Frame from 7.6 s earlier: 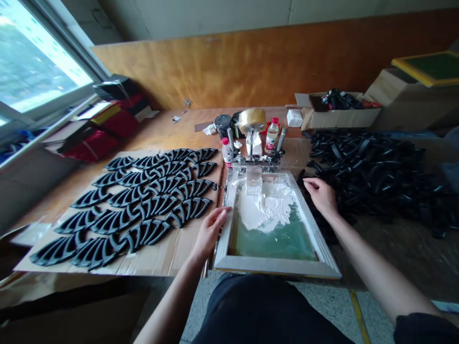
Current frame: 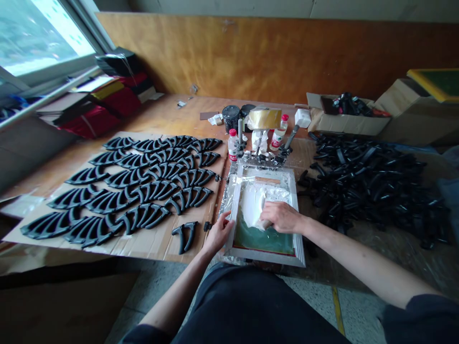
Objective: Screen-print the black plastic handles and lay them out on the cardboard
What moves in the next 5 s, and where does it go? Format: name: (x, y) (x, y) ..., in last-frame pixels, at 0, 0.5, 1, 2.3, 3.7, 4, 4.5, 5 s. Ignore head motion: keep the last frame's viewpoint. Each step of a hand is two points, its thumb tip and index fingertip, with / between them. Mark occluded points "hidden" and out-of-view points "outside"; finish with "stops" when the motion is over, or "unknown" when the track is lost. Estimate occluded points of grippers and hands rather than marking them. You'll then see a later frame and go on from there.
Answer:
aluminium screen-printing frame: (265, 213) (267, 213) (306, 168) (295, 171) (267, 212) (267, 213) (278, 214) (310, 174)
ink-covered squeegee: (266, 215) (257, 188) (265, 147) (265, 147) (263, 215) (260, 225) (265, 170) (265, 170)
black plastic handle: hidden hidden (261, 212) (193, 233) stops
left hand: (233, 221)/(231, 214) (233, 218)/(230, 208) (223, 164)/(232, 161) unknown
right hand: (265, 218)/(264, 222) (256, 196)/(252, 185) (276, 201)/(280, 200) (260, 213)/(253, 211) (267, 214)/(263, 217) (267, 224)/(259, 223) (299, 162)/(297, 158) (266, 212)/(268, 213)

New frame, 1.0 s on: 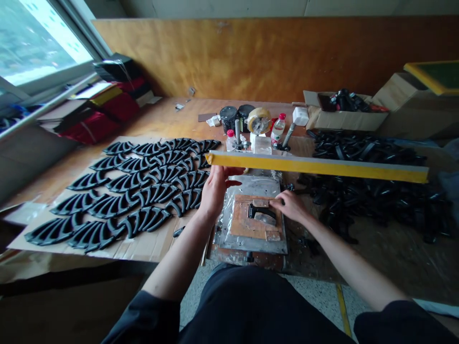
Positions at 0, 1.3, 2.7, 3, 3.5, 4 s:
aluminium screen-printing frame: (305, 166) (294, 170) (267, 211) (267, 212) (277, 213) (308, 172)
ink-covered squeegee: (263, 145) (263, 145) (263, 215) (261, 225) (264, 170) (264, 170)
black plastic handle: (261, 211) (194, 234) stops
right hand: (276, 200)/(280, 199) (260, 213)/(253, 210) (267, 213)/(264, 216) (267, 223)/(260, 223) (298, 161)/(296, 156) (267, 211)/(269, 212)

